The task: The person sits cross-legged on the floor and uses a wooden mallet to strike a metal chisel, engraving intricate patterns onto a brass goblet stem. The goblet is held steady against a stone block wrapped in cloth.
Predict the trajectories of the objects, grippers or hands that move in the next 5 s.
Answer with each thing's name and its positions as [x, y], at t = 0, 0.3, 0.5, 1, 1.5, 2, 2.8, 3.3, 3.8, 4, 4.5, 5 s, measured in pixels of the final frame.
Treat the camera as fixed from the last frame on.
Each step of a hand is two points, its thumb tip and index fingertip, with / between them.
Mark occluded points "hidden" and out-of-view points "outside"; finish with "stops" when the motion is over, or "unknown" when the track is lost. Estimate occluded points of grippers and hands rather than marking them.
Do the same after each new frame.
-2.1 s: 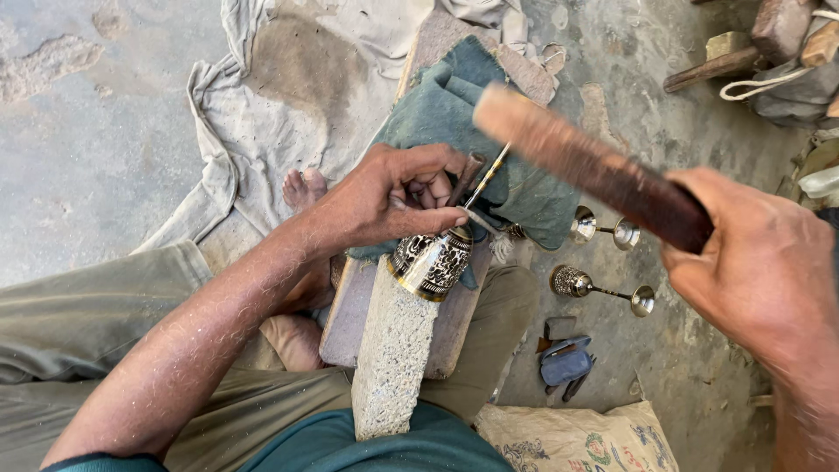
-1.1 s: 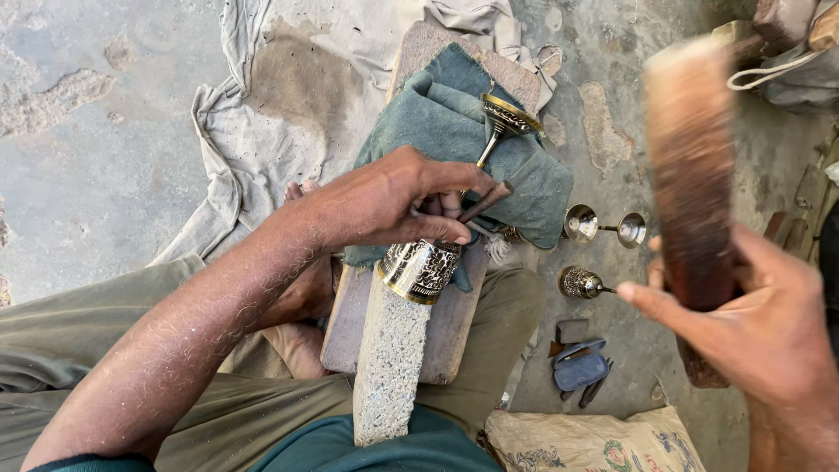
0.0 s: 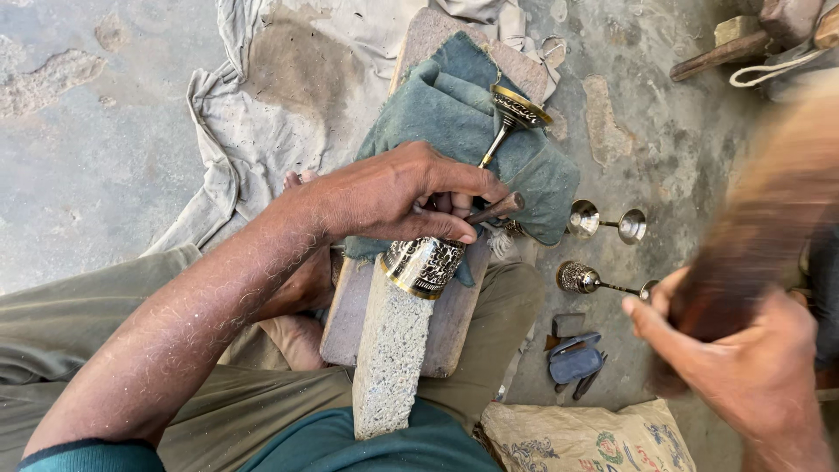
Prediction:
wooden mallet stick: [750, 236] [696, 336] [575, 355] [547, 359] [576, 302] [576, 267] [580, 247] [609, 235] [568, 271] [574, 263] [658, 269] [634, 298]
metal chisel: [493, 210] [418, 213] [324, 470] [394, 261] [488, 226] [481, 229] [482, 226] [483, 224] [479, 228] [487, 227] [497, 215] [518, 247]
left hand: [474, 243]/[512, 204] [417, 266]/[427, 227] outside/[390, 462] [408, 302]/[397, 277] [482, 256]/[490, 222] [477, 257]/[487, 217] [478, 253]/[493, 211] [473, 248]/[492, 210] [475, 249]/[493, 211] [476, 251]/[497, 213] [496, 249]/[504, 209] [494, 278]/[522, 238]
right hand: [613, 304]/[639, 285] [553, 333]/[586, 320] [485, 323]/[508, 319] [471, 321]/[495, 316] [483, 320]/[496, 312] [601, 322]/[626, 271] [599, 311]/[630, 255] [603, 303]/[630, 255] [592, 310]/[619, 251] [597, 307]/[619, 250] [578, 320]/[608, 290] [552, 351]/[574, 335]

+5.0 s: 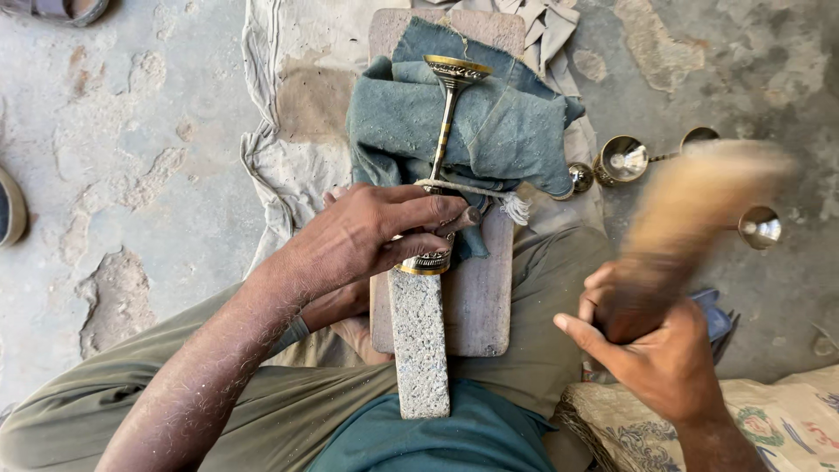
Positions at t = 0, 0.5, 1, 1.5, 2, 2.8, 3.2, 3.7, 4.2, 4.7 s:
wooden mallet stick: [675, 243] [588, 273] [588, 269] [615, 270] [694, 259] [748, 238] [638, 264] [724, 256] [652, 243] [582, 280]
metal chisel: [456, 222] [462, 231] [461, 232] [469, 239] [461, 241] [438, 214] [451, 233] [442, 225] [447, 224] [438, 230]
left hand: [434, 259]/[461, 210] [443, 260]/[471, 214] [446, 259]/[470, 214] [451, 262]/[476, 222] [446, 265]/[477, 225] [429, 251]/[441, 211] [432, 258]/[451, 222] [427, 254]/[436, 219] [431, 256]/[445, 218] [427, 256]/[444, 220]
right hand: [575, 324]/[601, 301] [609, 332]/[640, 298] [620, 333]/[648, 301] [636, 332]/[668, 298] [643, 331]/[682, 300] [619, 357]/[647, 292] [639, 357]/[667, 311] [622, 350]/[667, 309] [634, 352]/[677, 311] [637, 357]/[671, 312]

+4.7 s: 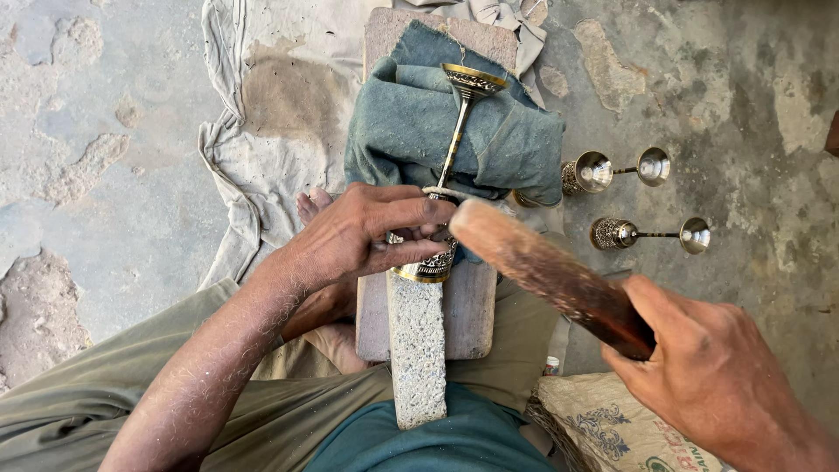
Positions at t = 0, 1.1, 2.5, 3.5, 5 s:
wooden mallet stick: [553, 278] [674, 245] [560, 329] [597, 233] [560, 195]
metal chisel: [444, 232] [454, 220] [363, 270] [435, 189] [440, 192]
left hand: [433, 257]/[451, 222] [439, 253]/[457, 209] [387, 297]/[375, 268] [448, 221]/[426, 200] [446, 221]/[445, 180]
right hand: [601, 342]/[628, 301] [602, 332]/[635, 289] [461, 316]/[472, 312] [546, 304]/[560, 271] [599, 243]/[615, 173]

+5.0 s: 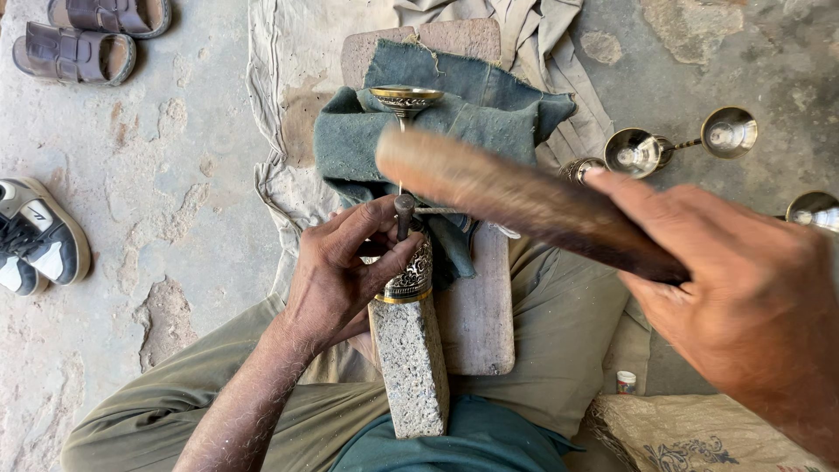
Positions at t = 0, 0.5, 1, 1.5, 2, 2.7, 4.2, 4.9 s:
wooden mallet stick: [535, 206] [560, 171] [547, 226] [753, 186] [703, 137] [554, 203] [558, 117] [591, 94]
metal chisel: [404, 218] [411, 217] [415, 223] [426, 218] [404, 226] [411, 226] [395, 206] [398, 207]
left hand: [415, 246]/[407, 204] [416, 246]/[411, 210] [421, 244]/[419, 209] [425, 247]/[421, 209] [417, 255]/[405, 217] [417, 255]/[404, 226] [406, 244]/[396, 199] [405, 245]/[399, 205]
right hand: [606, 259]/[601, 170] [617, 261]/[623, 189] [619, 270]/[622, 184] [637, 227]/[677, 180] [601, 280]/[626, 191] [626, 265]/[623, 200] [640, 201]/[631, 139] [643, 220]/[646, 132]

